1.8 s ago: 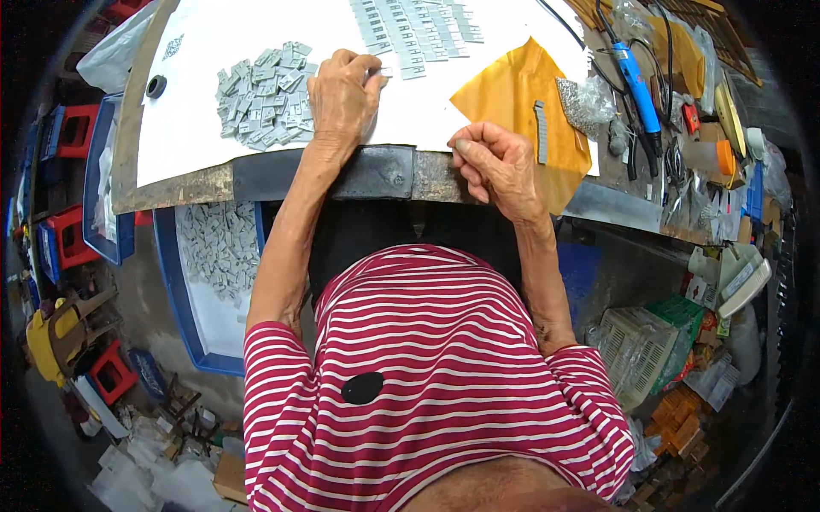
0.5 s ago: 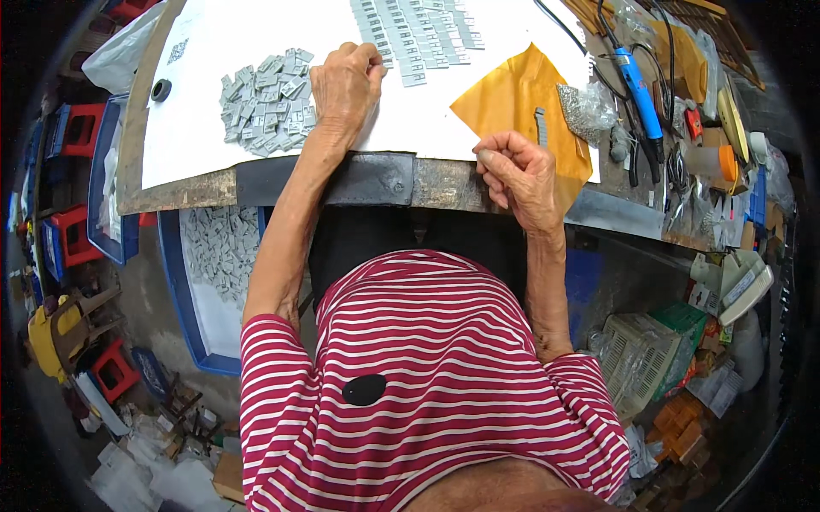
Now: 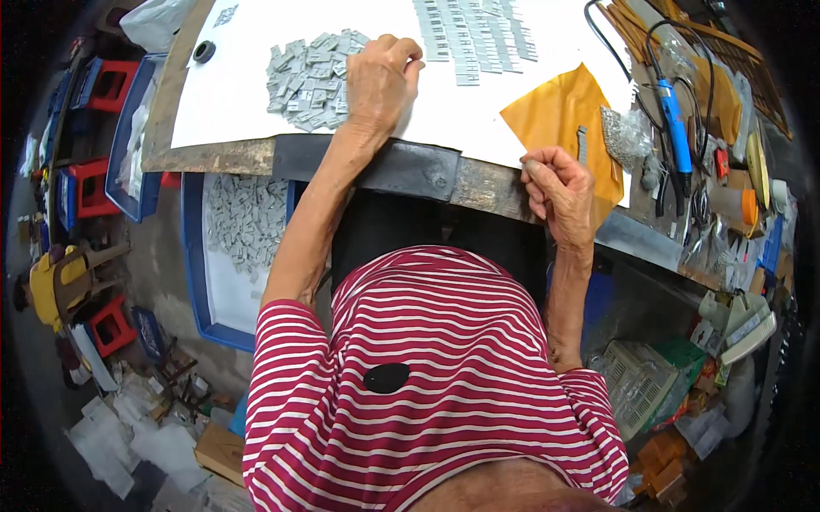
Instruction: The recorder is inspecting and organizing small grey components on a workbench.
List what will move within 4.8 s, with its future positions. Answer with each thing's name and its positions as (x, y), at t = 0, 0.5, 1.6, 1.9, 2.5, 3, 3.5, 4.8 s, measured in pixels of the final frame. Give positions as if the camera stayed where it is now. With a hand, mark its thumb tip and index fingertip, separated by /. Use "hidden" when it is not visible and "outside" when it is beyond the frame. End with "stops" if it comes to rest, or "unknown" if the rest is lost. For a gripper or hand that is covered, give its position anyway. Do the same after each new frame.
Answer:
small grey rectangular piece: hidden hidden (460, 103) (464, 107) (465, 111) (463, 108) (492, 117) (483, 130)
tiny metal clip: hidden hidden hidden hidden (578, 130) (590, 128) (545, 138) (500, 137)
left hand: (415, 61)/(412, 58) (340, 73)/(340, 65) (443, 104)/(448, 94) (447, 110)/(451, 99) (449, 113)/(454, 103) (448, 112)/(453, 100) (480, 118)/(486, 106) (478, 120)/(481, 125)
right hand: (530, 163)/(524, 159) (530, 166)/(522, 164) (594, 128)/(594, 124) (587, 131)/(587, 125) (587, 130)/(588, 125) (595, 134)/(595, 133) (555, 142)/(548, 145) (508, 140)/(505, 146)

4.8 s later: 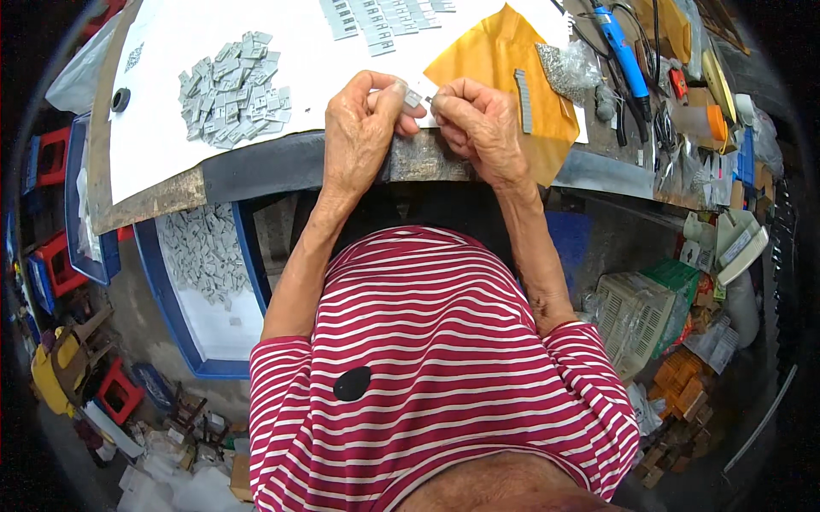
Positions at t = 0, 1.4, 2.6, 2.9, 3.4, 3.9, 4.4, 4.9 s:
small grey rectangular piece: (409, 96) (415, 99) (414, 103) (412, 102) (410, 98) (415, 95) (405, 93) outside
tiny metal clip: (429, 99) (423, 101) (418, 101) (416, 101) (415, 98) (427, 97) (414, 92) outside
left hand: (400, 86)/(406, 91) (406, 94)/(403, 95) (408, 95)/(412, 87) (405, 95)/(410, 92) (400, 92)/(403, 87) (404, 98)/(403, 83) (392, 104)/(392, 85) (296, 6)/outside
right hand: (438, 99)/(436, 107) (431, 100)/(431, 111) (425, 101)/(422, 105) (424, 101)/(420, 105) (421, 103)/(422, 104) (424, 108)/(431, 91) (417, 108)/(420, 87) (405, 122)/(410, 104)

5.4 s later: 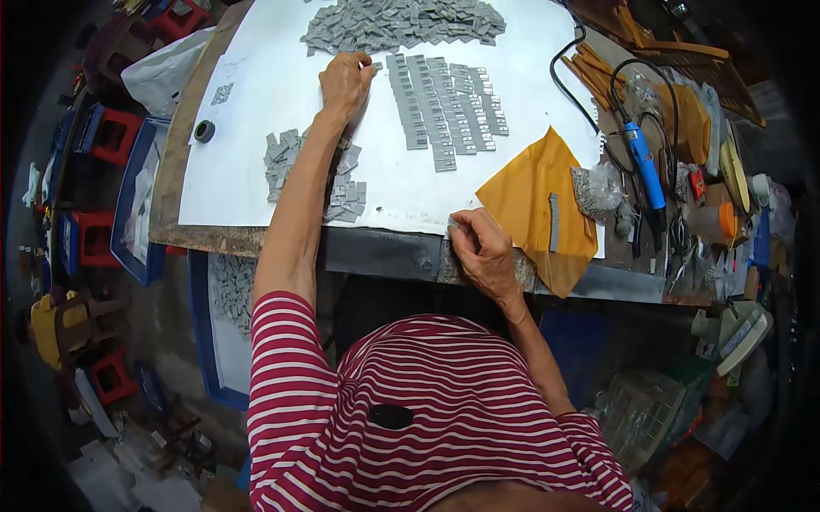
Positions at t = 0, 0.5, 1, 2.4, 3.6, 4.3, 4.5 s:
small grey rectangular piece: hidden hidden hidden (341, 128) (448, 211) stops
left hand: (371, 70)/(366, 65) (375, 64)/(373, 58) (372, 63)/(369, 54) (345, 129)/(341, 123) (441, 212)/(440, 204) (447, 215)/(446, 206) (449, 216)/(448, 207)
right hand: (455, 229)/(457, 221) (456, 229)/(458, 221) (456, 230)/(456, 224) (455, 228)/(458, 221) (567, 194)/(568, 190) (556, 194)/(559, 189) (557, 194)/(559, 189)

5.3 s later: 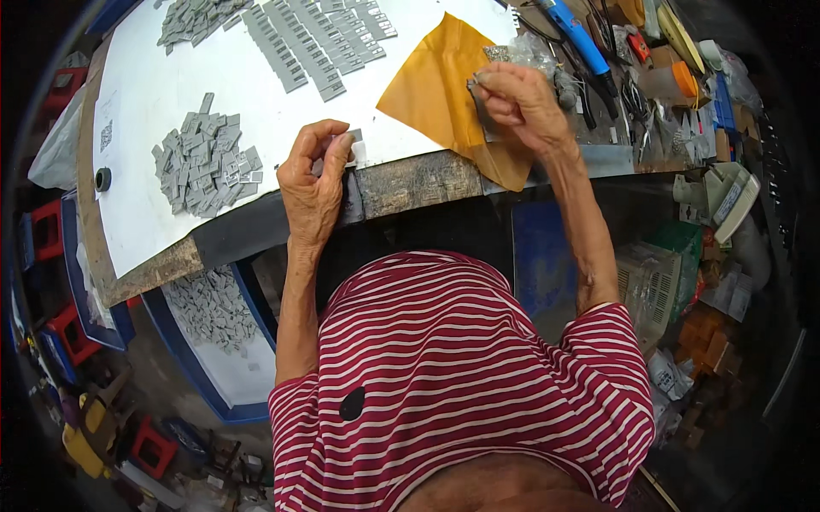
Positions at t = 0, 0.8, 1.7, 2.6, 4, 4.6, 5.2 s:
small grey rectangular piece: (352, 136) (342, 132) (350, 135) (354, 141) (345, 139) (361, 154) (360, 158)
tiny metal clip: (471, 82) (388, 125) (369, 133) (361, 140) (369, 145) (369, 148) (366, 154)
right hand: (484, 78)/(482, 86) (396, 120)/(393, 128) (374, 130)/(372, 138) (366, 141)/(367, 141) (377, 147)/(381, 151) (375, 149)/(381, 150) (371, 149)/(373, 152)

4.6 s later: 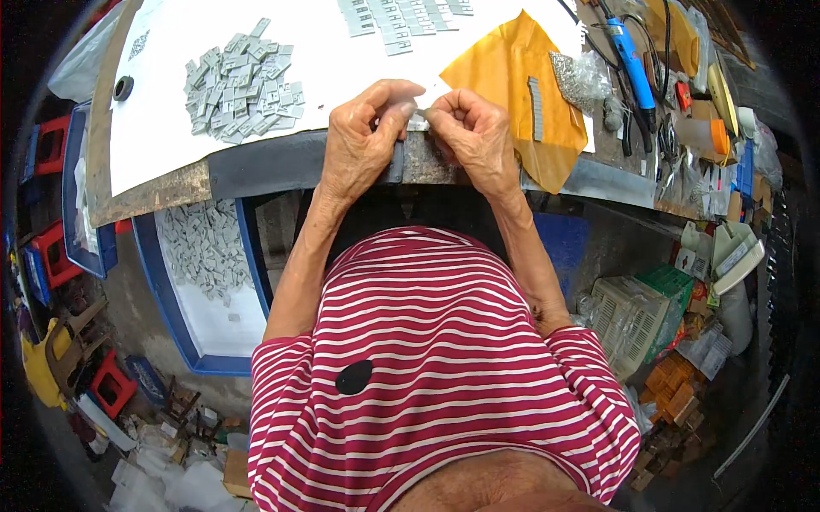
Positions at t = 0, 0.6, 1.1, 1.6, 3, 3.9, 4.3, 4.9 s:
small grey rectangular piece: (415, 116) (414, 121) (420, 112) (415, 97) outside stops
small grey rectangular piece: hidden hidden hidden hidden hidden (267, 26) (287, 10) (402, 85)
tiny metal clip: (422, 114) (419, 119) (429, 112) (423, 99) outside hidden hidden hidden
left hand: (408, 106)/(421, 93) (407, 108)/(419, 94) (415, 121)/(419, 97) (408, 104)/(412, 85) outside (265, 27)/(256, 26) (287, 16)/(284, 13) (396, 93)/(400, 79)
right hand: (428, 116)/(433, 119) (425, 115)/(425, 118) (436, 106)/(437, 111) (434, 89)/(430, 96) (417, 108)/(417, 106) (419, 109)/(417, 104) (432, 128)/(432, 119) (545, 80)/(544, 75)

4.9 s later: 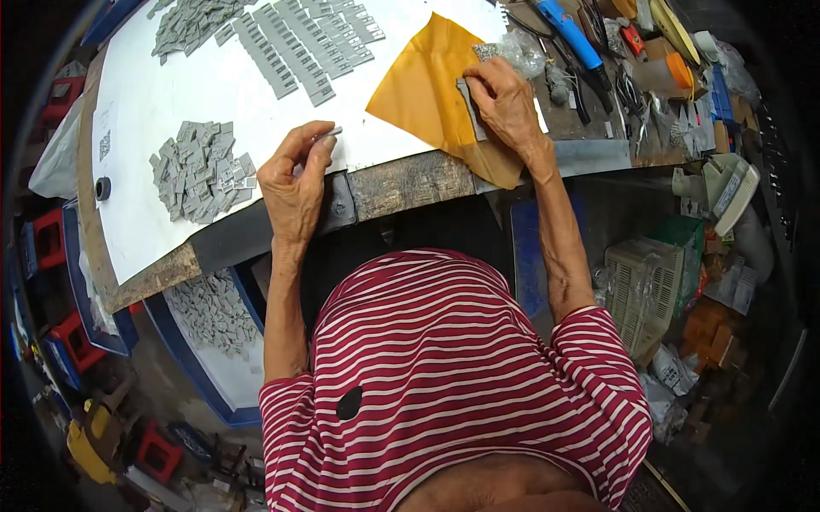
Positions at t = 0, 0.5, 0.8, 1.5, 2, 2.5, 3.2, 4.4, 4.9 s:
small grey rectangular piece: (333, 132) (334, 138) (339, 138) (341, 134) (345, 135) (350, 142) (347, 140) (240, 52) (236, 49)
tiny metal clip: hidden hidden (461, 83) (394, 118) (357, 130) (359, 139) (352, 136) (243, 48) (241, 46)
left hand: (329, 141)/(330, 127) (329, 150)/(332, 131) (336, 149)/(337, 132) (338, 142)/(336, 119) (342, 144)/(341, 123) (348, 147)/(353, 131) (347, 146)/(352, 133) (238, 58)/(232, 52) (234, 55)/(232, 48)
right hand: (475, 77)/(473, 71) (469, 81)/(469, 76) (473, 79)/(473, 75) (403, 115)/(399, 118) (365, 129)/(367, 129) (365, 138)/(366, 128) (360, 133)/(360, 133) (371, 139)/(366, 134) (372, 140)/(367, 135)

